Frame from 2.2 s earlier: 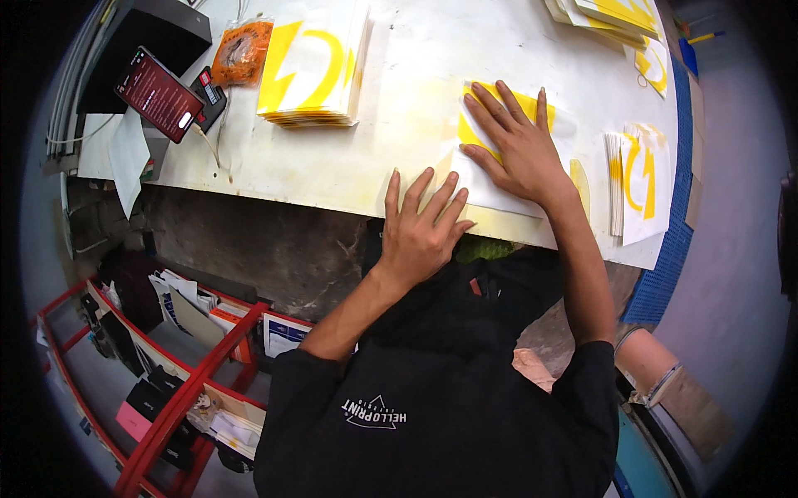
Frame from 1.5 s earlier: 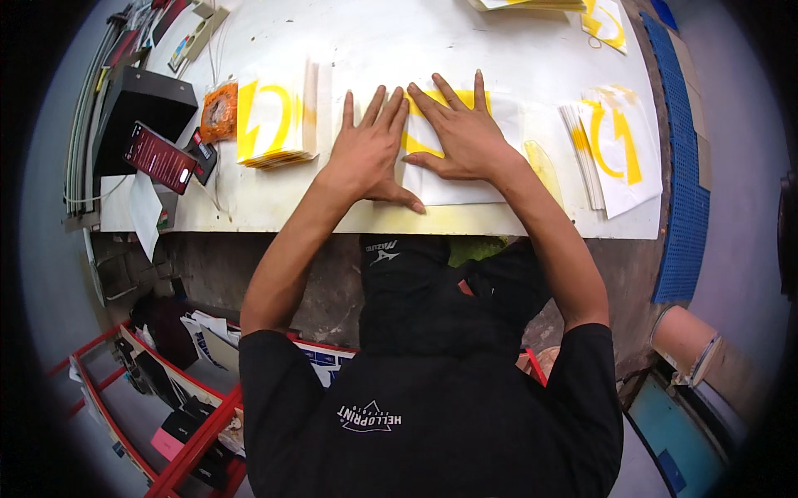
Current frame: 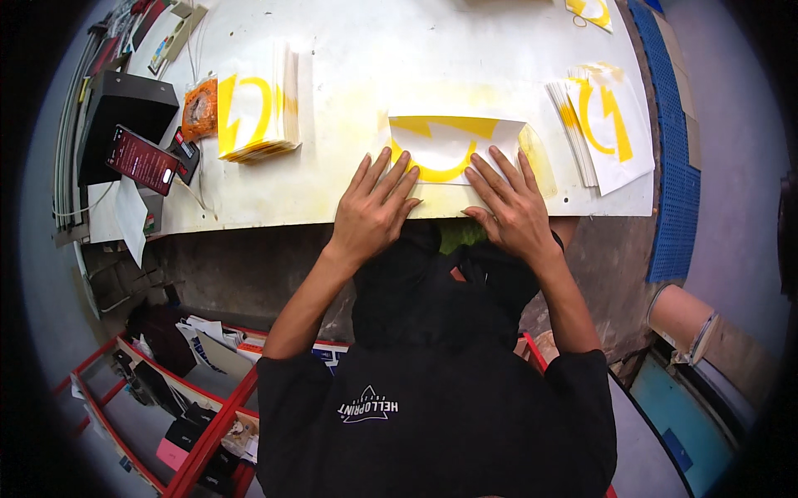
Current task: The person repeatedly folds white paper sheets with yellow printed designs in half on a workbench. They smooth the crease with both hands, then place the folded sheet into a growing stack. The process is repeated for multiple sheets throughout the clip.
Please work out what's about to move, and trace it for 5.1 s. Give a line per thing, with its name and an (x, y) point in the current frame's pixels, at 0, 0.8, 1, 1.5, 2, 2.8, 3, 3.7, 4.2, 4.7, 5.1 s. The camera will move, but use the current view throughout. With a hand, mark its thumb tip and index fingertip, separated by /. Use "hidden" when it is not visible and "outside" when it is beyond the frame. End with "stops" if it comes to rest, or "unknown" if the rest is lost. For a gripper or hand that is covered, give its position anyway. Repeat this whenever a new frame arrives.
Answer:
white paper sheet with yellow logo: (454, 149) (452, 151) (453, 152) (455, 145) (451, 148) (454, 150) (451, 148) (449, 155) (442, 152) (444, 137) (444, 151)
translucent yellow plastic creasing tool: (537, 152) (537, 152) (537, 152) (537, 152) (537, 152) hidden hidden (540, 159) (460, 124) (544, 149) (508, 189)
left hand: (411, 201)/(416, 169) (407, 200)/(413, 173) (411, 202)/(411, 172) (462, 216)/(452, 171) (427, 221)/(415, 172) (471, 218)/(458, 176) (456, 196)/(453, 167) (449, 185)/(413, 132) (448, 182)/(405, 129) (457, 173)/(410, 130) (437, 96)/(455, 107)
right hand: (466, 210)/(467, 172) (464, 211)/(468, 174) (464, 210)/(468, 173) (467, 205)/(466, 170) (420, 219)/(424, 176) (458, 126)/(453, 107) (454, 114)/(454, 103) (532, 170)/(563, 164) (469, 145)/(469, 126) (551, 168)/(554, 152) (442, 162)/(437, 147)

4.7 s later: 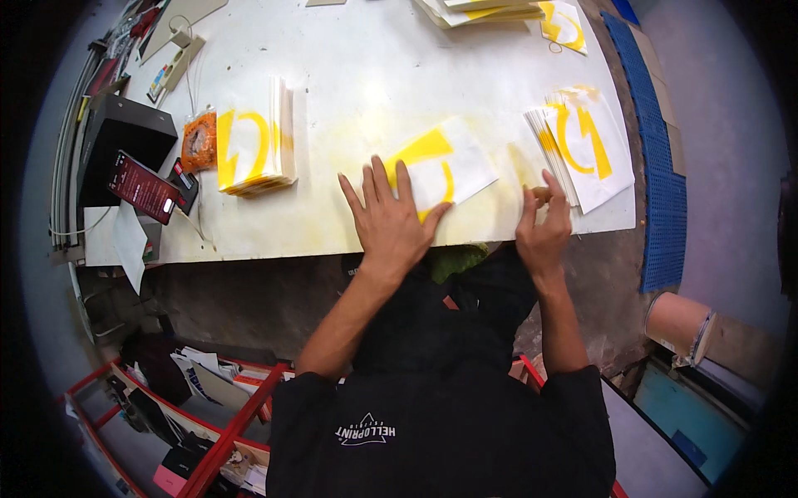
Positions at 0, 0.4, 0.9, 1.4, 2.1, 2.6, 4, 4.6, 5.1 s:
white paper sheet with yellow logo: (430, 169) (431, 183) (424, 171) (436, 188) (429, 178) (424, 173) (246, 137) stops
white paper sheet with yellow logo: (587, 149) (587, 149) (587, 149) (587, 149) (587, 149) (587, 149) (588, 152) (590, 152) (444, 202)
translucent yellow plastic creasing tool: (525, 174) (493, 214) (450, 265) (442, 245) (450, 243) (508, 170) stops
left hand: (444, 203)/(398, 165) (423, 131)/(439, 140) (423, 194)/(424, 147) (437, 214)/(435, 176) (423, 215)/(418, 162) (441, 231)/(439, 194) (327, 208)/(314, 173) (428, 235)/(431, 203) (393, 193)/(407, 179)
right hand: (532, 192)/(535, 177) (430, 193)/(424, 180) (463, 284)/(463, 262) (470, 256)/(453, 236) (460, 261)/(465, 239) (517, 185)/(524, 163) (563, 177)/(577, 160) (571, 174)/(575, 184) (435, 256)/(440, 241)

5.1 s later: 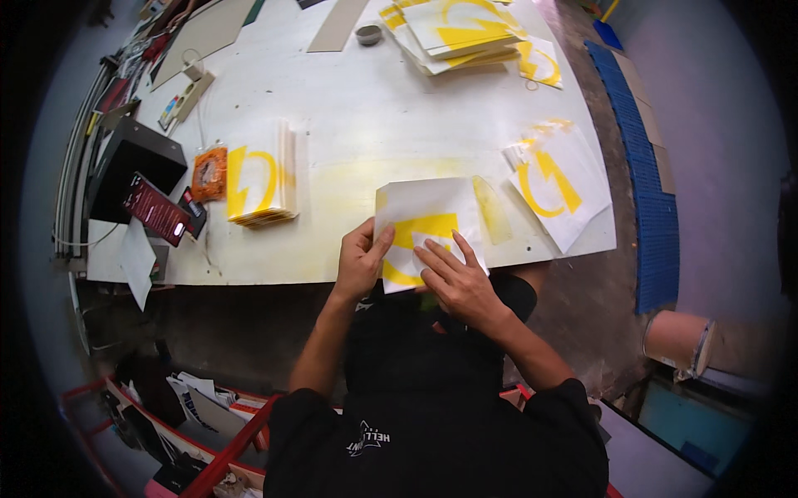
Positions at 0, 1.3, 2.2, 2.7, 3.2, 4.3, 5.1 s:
white paper sheet with yellow logo: (428, 234) (412, 281) (424, 271) (417, 234) (406, 216) (397, 204) (400, 178)
left hand: (383, 227)/(396, 215) (346, 250)/(369, 245) (387, 253)/(386, 229) (385, 242)/(384, 215) (366, 223)/(345, 192) (344, 189)/(369, 197) (369, 211)/(326, 179)
right hand: (423, 284)/(427, 270) (450, 297)/(438, 283) (457, 307)/(446, 284) (454, 266)/(448, 252) (453, 249)/(447, 232) (446, 183)/(429, 193) (436, 195)/(441, 182)

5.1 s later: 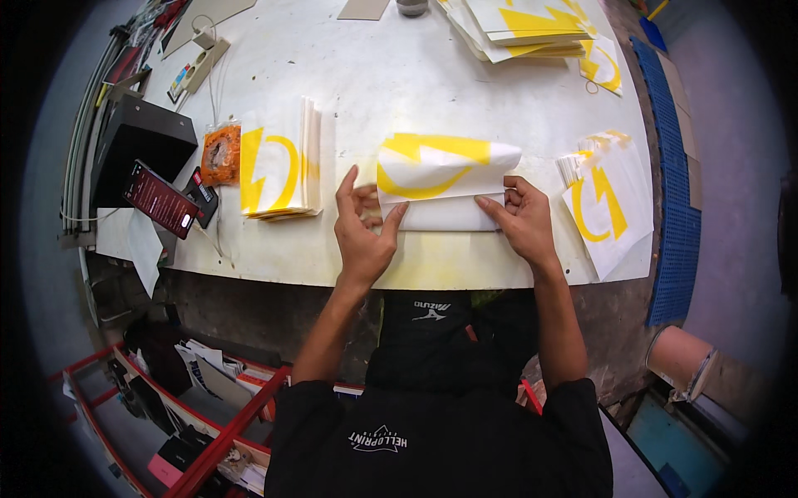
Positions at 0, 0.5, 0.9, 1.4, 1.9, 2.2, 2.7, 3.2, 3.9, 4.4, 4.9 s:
white paper sheet with yellow logo: (445, 181) (448, 185) (451, 190) (449, 196) (461, 202) (456, 196) (458, 192) (457, 196) stops
translucent yellow plastic creasing tool: (535, 222) (535, 222) (535, 222) (535, 222) (535, 222) (535, 222) (535, 222) (535, 222) (535, 222) (533, 212) (446, 258)
left hand: (403, 209)/(356, 168) (410, 213)/(378, 174) (413, 225)/(388, 187) (365, 230)/(348, 212) (426, 277)/(418, 247) (435, 280)/(429, 250) unknown
right hand: (481, 199)/(486, 184) (490, 205)/(507, 185) (447, 251)/(445, 229) (448, 258)/(447, 237) (412, 254)/(409, 222) (418, 224)/(417, 180) (419, 199)/(420, 152) (409, 198)/(404, 152) (404, 204)/(406, 139) (520, 208)/(542, 189) (461, 277)/(463, 263)

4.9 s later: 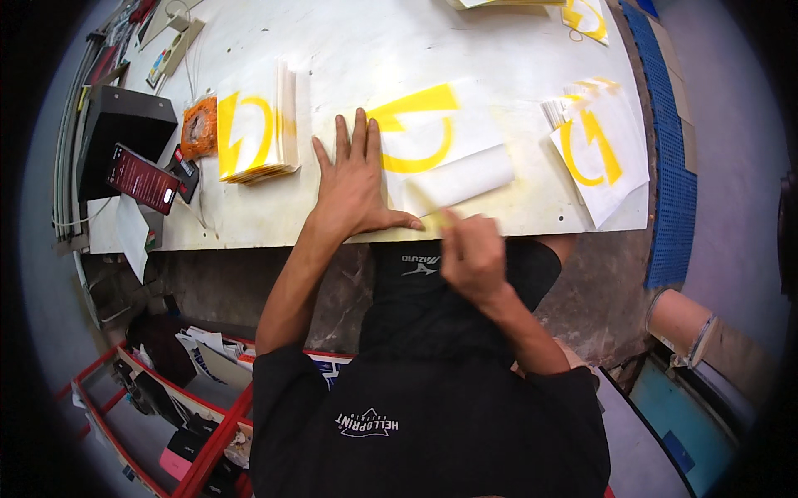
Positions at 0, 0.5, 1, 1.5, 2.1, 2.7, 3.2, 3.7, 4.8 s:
white paper sheet with yellow logo: (436, 147) (437, 147) (440, 169) (423, 151) (428, 176) stops
translucent yellow plastic creasing tool: (430, 207) (452, 218) (466, 107) (511, 105) stops
left hand: (417, 228)/(365, 123) (415, 228)/(366, 123) (419, 248)/(379, 135) (399, 202)/(399, 150) (398, 225)/(402, 200) (397, 226)/(400, 203) unknown
right hand: (448, 227)/(448, 212) (480, 233)/(481, 221) (478, 129)/(481, 113) (469, 188)/(462, 158) (462, 228)/(459, 200) stops

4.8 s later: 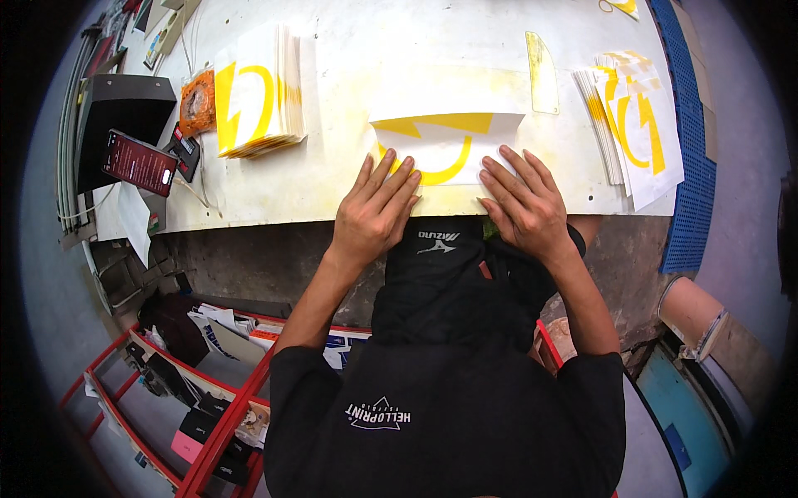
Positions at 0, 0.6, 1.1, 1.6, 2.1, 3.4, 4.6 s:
translucent yellow plastic creasing tool: (541, 73) (541, 73) (541, 73) (541, 73) (541, 73) (541, 73) (539, 154)
left hand: (413, 197)/(417, 175) (422, 189)/(417, 173) (413, 183)/(419, 167) (383, 187)/(382, 171) (393, 189)/(392, 162) (451, 182)/(414, 121) (451, 181)/(399, 125)
right hand: (485, 199)/(484, 174) (478, 187)/(481, 173) (479, 186)/(463, 166) (433, 184)/(426, 166) (515, 176)/(514, 159) (500, 153)/(514, 114) (539, 174)/(548, 160)

